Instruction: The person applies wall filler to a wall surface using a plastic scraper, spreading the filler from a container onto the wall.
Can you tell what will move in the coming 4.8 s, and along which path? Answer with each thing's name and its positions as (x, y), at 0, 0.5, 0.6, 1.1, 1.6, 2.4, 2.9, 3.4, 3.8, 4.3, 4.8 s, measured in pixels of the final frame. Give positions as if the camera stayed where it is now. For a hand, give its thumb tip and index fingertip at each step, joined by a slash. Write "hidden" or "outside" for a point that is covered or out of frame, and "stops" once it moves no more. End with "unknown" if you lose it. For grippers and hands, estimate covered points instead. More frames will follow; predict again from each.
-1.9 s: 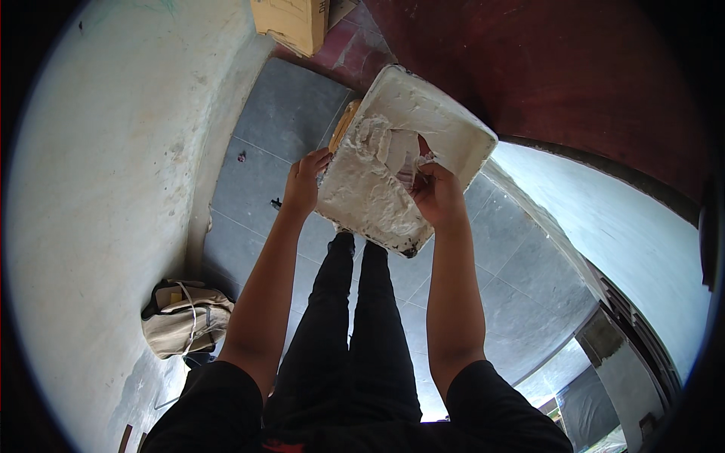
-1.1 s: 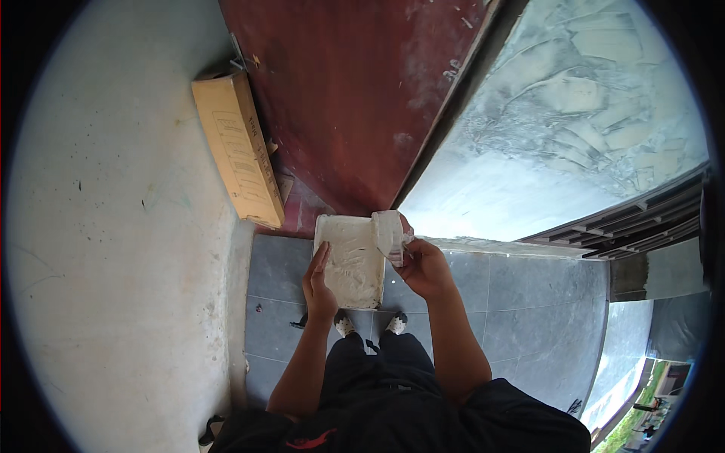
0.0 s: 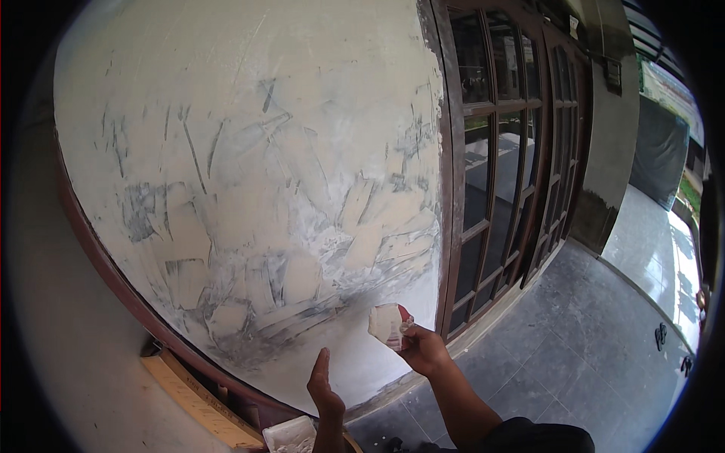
red plastic scraper coated in filler: (391, 325) (415, 229) (420, 193) (407, 159) (407, 148) (414, 147) (413, 132) (414, 127) (414, 183) (410, 213) (403, 216)
left hand: (321, 377)/(327, 352) (325, 331)/(329, 304) (327, 318)/(327, 291) (381, 258)/(361, 230) (378, 250)/(355, 225) (376, 252)/(343, 231) (378, 250)/(353, 227) unknown
right hand: (405, 332)/(393, 321) (431, 240)/(425, 230) (434, 205)/(426, 194) (421, 186)/(410, 166) (421, 174)/(410, 156) (432, 177)/(421, 147) (429, 162)/(421, 132) (431, 160)/(421, 129) (431, 206)/(418, 182) (427, 230)/(415, 209) (421, 232)/(408, 210)

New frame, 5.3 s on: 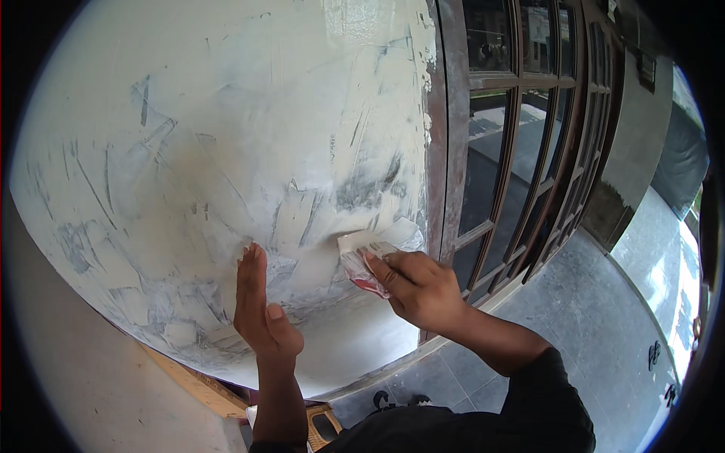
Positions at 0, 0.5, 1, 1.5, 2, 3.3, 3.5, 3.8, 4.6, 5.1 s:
red plastic scraper coated in filler: (368, 260) (376, 270) (456, 183) (452, 161) (380, 213) (413, 265) (400, 251) (392, 260) (393, 316) (403, 291)
left hand: (268, 303)/(258, 250) (276, 309)/(263, 254) (292, 309)/(277, 256) (315, 317)/(291, 265) (313, 322)/(296, 268) (304, 363)/(304, 326) (310, 360)/(307, 323) (326, 353)/(315, 321) (306, 376)/(306, 351) (277, 392)/(284, 368)
right hand: (389, 281)/(370, 255) (399, 279)/(378, 258) (464, 202)/(456, 182) (464, 188)/(454, 161) (394, 239)/(383, 209) (419, 292)/(421, 267) (414, 272)/(411, 248) (414, 266)/(405, 255) (401, 328)/(403, 316) (397, 304)/(401, 301)

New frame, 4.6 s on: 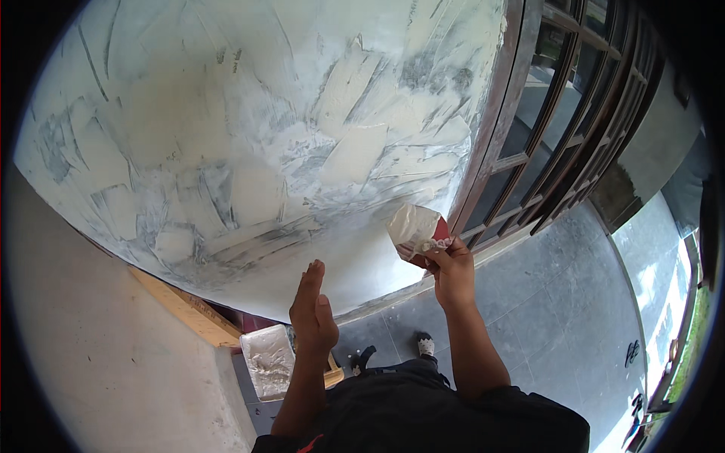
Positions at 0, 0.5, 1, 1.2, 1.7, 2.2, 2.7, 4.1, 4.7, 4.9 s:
red plastic scraper coated in filler: (420, 234) (434, 208) (380, 248) (411, 258) (406, 261) (435, 244) (474, 156) (458, 33) (486, 117) outside
left hand: (321, 296)/(321, 266) (284, 316)/(293, 286) (279, 316)/(289, 286) (296, 314)/(308, 285) (320, 304)/(328, 275) (361, 286)/(359, 259) (366, 269)/(357, 240) (376, 261)/(368, 232) (374, 266)/(366, 237) (370, 264)/(363, 236)
right hand: (428, 249)/(431, 236) (426, 222)/(431, 219) (379, 264)/(384, 262) (418, 275)/(422, 264) (415, 272)/(417, 263) (447, 256)/(445, 242) (489, 180)/(488, 153) (464, 87)/(450, 55) (495, 134)/(481, 106) (529, 34)/outside

